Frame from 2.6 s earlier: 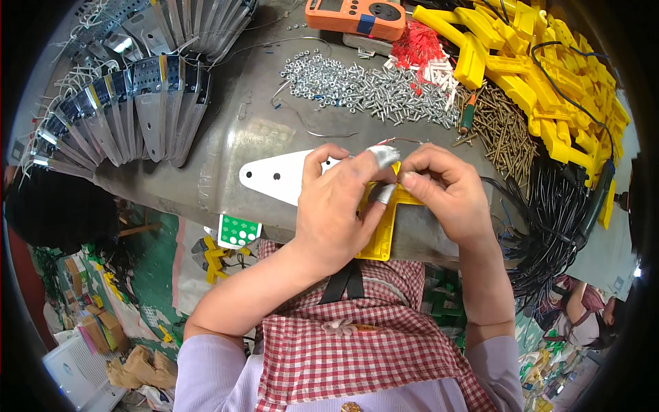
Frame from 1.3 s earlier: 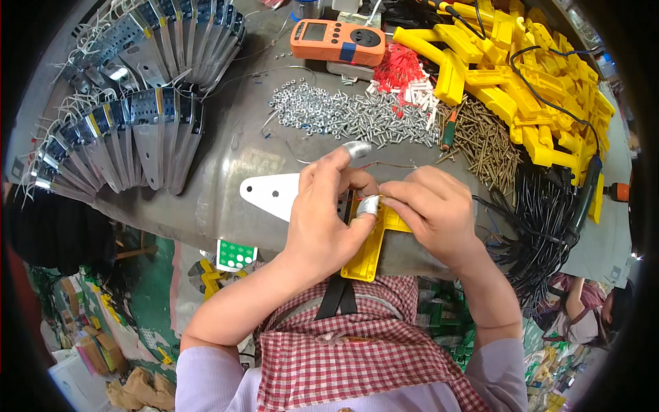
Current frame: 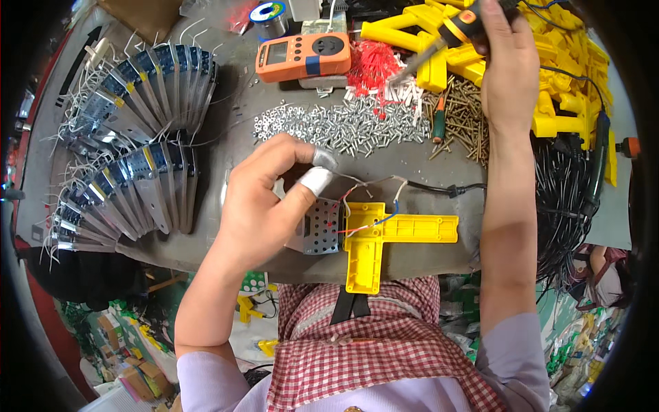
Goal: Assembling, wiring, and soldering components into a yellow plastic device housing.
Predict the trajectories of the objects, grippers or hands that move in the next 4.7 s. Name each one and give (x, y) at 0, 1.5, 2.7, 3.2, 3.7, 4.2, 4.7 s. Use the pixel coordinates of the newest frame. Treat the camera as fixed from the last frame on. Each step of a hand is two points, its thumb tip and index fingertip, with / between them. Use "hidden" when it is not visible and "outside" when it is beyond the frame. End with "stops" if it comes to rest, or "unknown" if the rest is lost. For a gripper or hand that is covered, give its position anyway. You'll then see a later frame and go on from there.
yellow housing base with metal heating plate: (362, 229) (362, 229) (362, 229) (362, 229) (345, 234) (352, 238) (349, 243)
yellow and black soldering iron: (459, 29) (411, 56) (408, 96) outside outside stops
thin solder wire: (345, 175) (347, 182) (358, 214) (260, 160) stops
black power cord: (451, 191) (451, 191) (451, 191) (451, 191) (439, 189) (514, 220) (428, 198)
left hand: (317, 180)/(320, 164) (316, 192)/(320, 179) (331, 217)/(340, 202) (330, 259)/(310, 194) (320, 263)/(299, 186) (361, 247)/(352, 189) (347, 218)/(345, 206)
right hand: (484, 0)/(474, 9) (424, 6)/(413, 19) (417, 40)/(405, 53) (466, 11)/(471, 8) (414, 189)/(409, 175) (402, 226)/(398, 219) (388, 204)/(387, 194)

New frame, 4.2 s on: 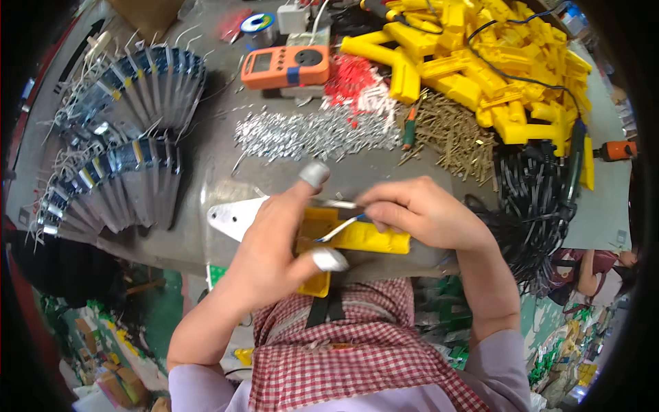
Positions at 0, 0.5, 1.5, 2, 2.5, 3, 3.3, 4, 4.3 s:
yellow housing base with metal heating plate: (321, 231) (314, 240) (313, 241) (319, 231) (322, 225) (331, 231) (339, 231) (322, 224) (301, 206)
green-handled screwdriver: (409, 130) (409, 130) (409, 130) (409, 130) (409, 130) (403, 129) (404, 128) (416, 222) hidden
black power cord: (479, 213) (393, 195) (396, 208) (442, 198) (435, 201) (427, 195) stops
left hand: (329, 240)/(322, 185) (317, 214)/(316, 203) (318, 213)/(312, 195) (323, 233)/(317, 223) (318, 255)/(321, 243) (317, 232)/(327, 220) (320, 225)/(337, 197) (325, 268)/(333, 242) (313, 265)/(313, 235)
right hand: (370, 222)/(367, 217) (356, 201)/(355, 192) (368, 220)/(364, 205) (354, 227)/(352, 215) (346, 202)/(345, 184) (411, 129)/(398, 116) (398, 138)/(393, 120) (411, 202)/(395, 236) (336, 226)/(352, 260)

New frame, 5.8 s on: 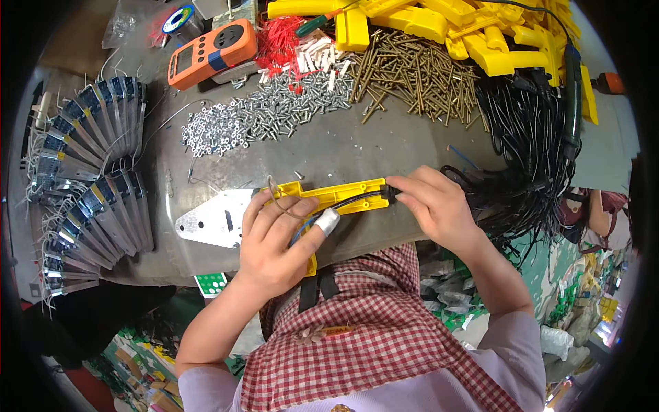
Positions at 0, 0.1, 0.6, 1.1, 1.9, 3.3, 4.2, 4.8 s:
yellow housing base with metal heating plate: (290, 196) (287, 192) (249, 197) (291, 199) (278, 200) (289, 196) (202, 214) (231, 224)
yellow housing cover: hidden hidden hidden hidden hidden (387, 85) (311, 207) (331, 195)
black power cord: (389, 192) (386, 186) (393, 179) stops
left hand: (307, 235)/(329, 218) (307, 234)/(327, 214) (306, 230)/(305, 193) (307, 256)/(302, 230) (306, 272)/(297, 229) (302, 269)/(296, 234) (297, 221)/(263, 158) (318, 224)/(307, 180)
right hand: (403, 201)/(394, 182) (403, 194)/(393, 176) (332, 208)/(319, 200) (314, 213)/(291, 202) (320, 198)/(293, 178) (417, 106)/(417, 72) (342, 207)/(328, 172) (361, 140)/(358, 126)

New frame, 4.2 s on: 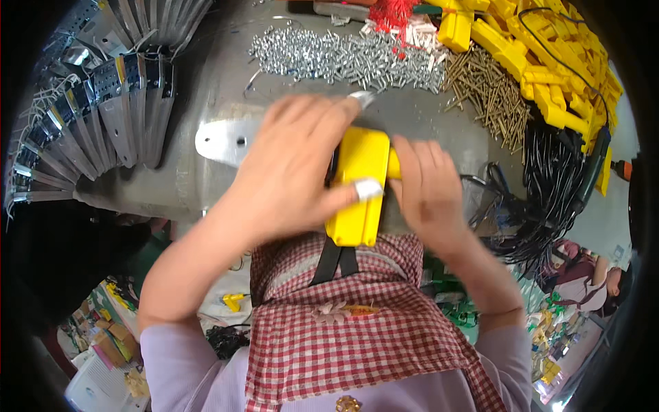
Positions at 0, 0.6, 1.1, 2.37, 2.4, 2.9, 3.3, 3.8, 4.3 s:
yellow housing base with metal heating plate: (235, 142) (269, 163) (310, 173) (324, 163) (324, 155) (236, 171) (305, 185) (287, 152) (310, 166)
yellow housing cover: (362, 173) (388, 167) (354, 174) (362, 171) (363, 171) (364, 179) (347, 183) (355, 207) (359, 240)
small silver screw: hidden hidden hidden hidden hidden hidden (458, 168) (426, 175) hidden
left hand: (363, 181)/(355, 101) (376, 192)/(383, 142) (350, 103)/(366, 92) (349, 246)/(355, 216) (352, 238)/(355, 198) (361, 182)/(363, 137) (375, 102)/(386, 93) (427, 155)/(440, 142) (420, 188)/(432, 149)
right hand: (393, 183)/(398, 144) (437, 127)/(438, 114) (409, 95)/(411, 90) (361, 129)/(366, 126) (353, 127)/(359, 122) (383, 129)/(384, 117) (462, 177)/(471, 159) (435, 190)/(445, 178) (457, 173)/(463, 161)

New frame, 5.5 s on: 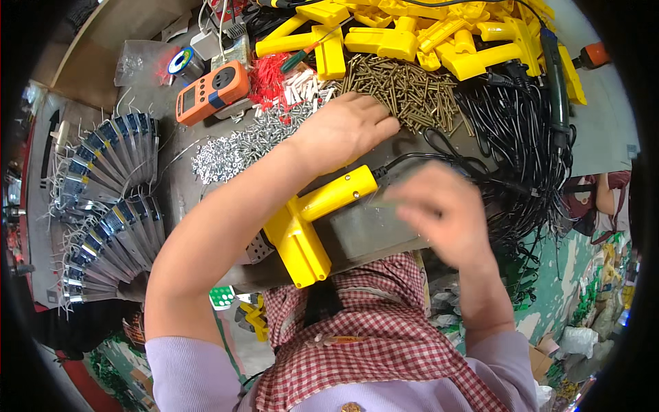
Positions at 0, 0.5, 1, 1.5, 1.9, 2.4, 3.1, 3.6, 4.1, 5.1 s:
yellow housing base with metal heating plate: (263, 243) (263, 243) (219, 241) (261, 257) (259, 258) (257, 252) (212, 277) (255, 255) (205, 271) (253, 232)
yellow housing cover: (297, 222) (297, 222) (293, 260) (291, 252) (289, 252) (286, 245) (284, 250) (282, 246) (295, 241) (360, 208)
dark electric screwdriver: (555, 84) (555, 84) (555, 84) (555, 84) (555, 84) (555, 84) (555, 84) (555, 84) (555, 84) (581, 86)
small silver screw: (356, 194) (356, 194) (356, 194) (356, 194) (356, 194) (357, 210) (357, 209) (356, 207) hidden hidden
long brass screw: (383, 203) (322, 227) hidden hidden hidden hidden hidden hidden hidden hidden
left hand: (370, 137)/(385, 128) (294, 185)/(307, 160) (315, 211)/(323, 193) (317, 202)/(322, 186) (311, 210)/(320, 193) (283, 261)/(252, 223) (302, 266)/(260, 213) (288, 252)/(254, 207) (298, 250)/(271, 193) (351, 229)/(351, 198)
right hand: (398, 205)/(401, 192) (348, 241)/(340, 226) (340, 225)/(331, 205) (352, 223)/(351, 193) (350, 220)/(347, 190) (340, 230)/(334, 203) (339, 240)/(334, 206) (341, 236)/(323, 199) (332, 226)/(328, 190) (563, 87)/(570, 78)

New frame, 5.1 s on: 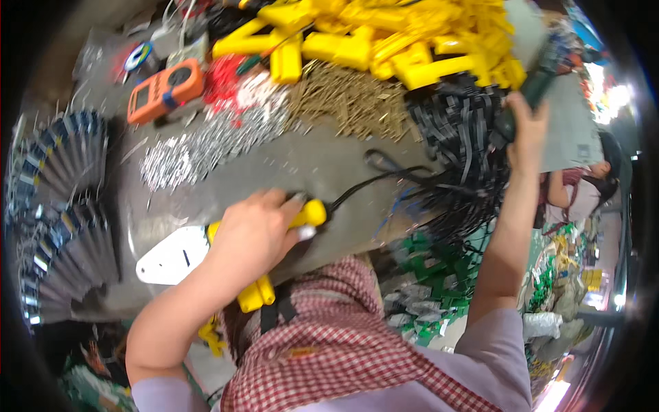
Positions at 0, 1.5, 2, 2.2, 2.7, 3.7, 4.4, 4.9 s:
yellow housing base with metal heating plate: (200, 243) (226, 244) (224, 230) (232, 203) (188, 238) (189, 274) (202, 264) (205, 259)
yellow housing cover: (307, 214) (241, 228) (280, 284) (296, 238) (276, 216) (261, 223) (287, 256) (289, 261)
dark electric screwdriver: (531, 93) (406, 216) (406, 237) (415, 278) (347, 310) (312, 340) (345, 175) (284, 173)
left hand: (298, 235)/(296, 205) (310, 241)/(306, 213) (298, 233)/(296, 204) (306, 186)/(296, 167) (272, 237)/(261, 175) (245, 239)/(250, 199) (268, 274)/(286, 245) (270, 268)/(284, 246)
right hand: (511, 94)/(520, 86) (352, 264)/(368, 107) (332, 302)/(342, 154) (317, 331)/(332, 184) (307, 340)/(265, 216) (270, 354)/(253, 245) (277, 238)/(283, 136) (235, 237)/(211, 179)

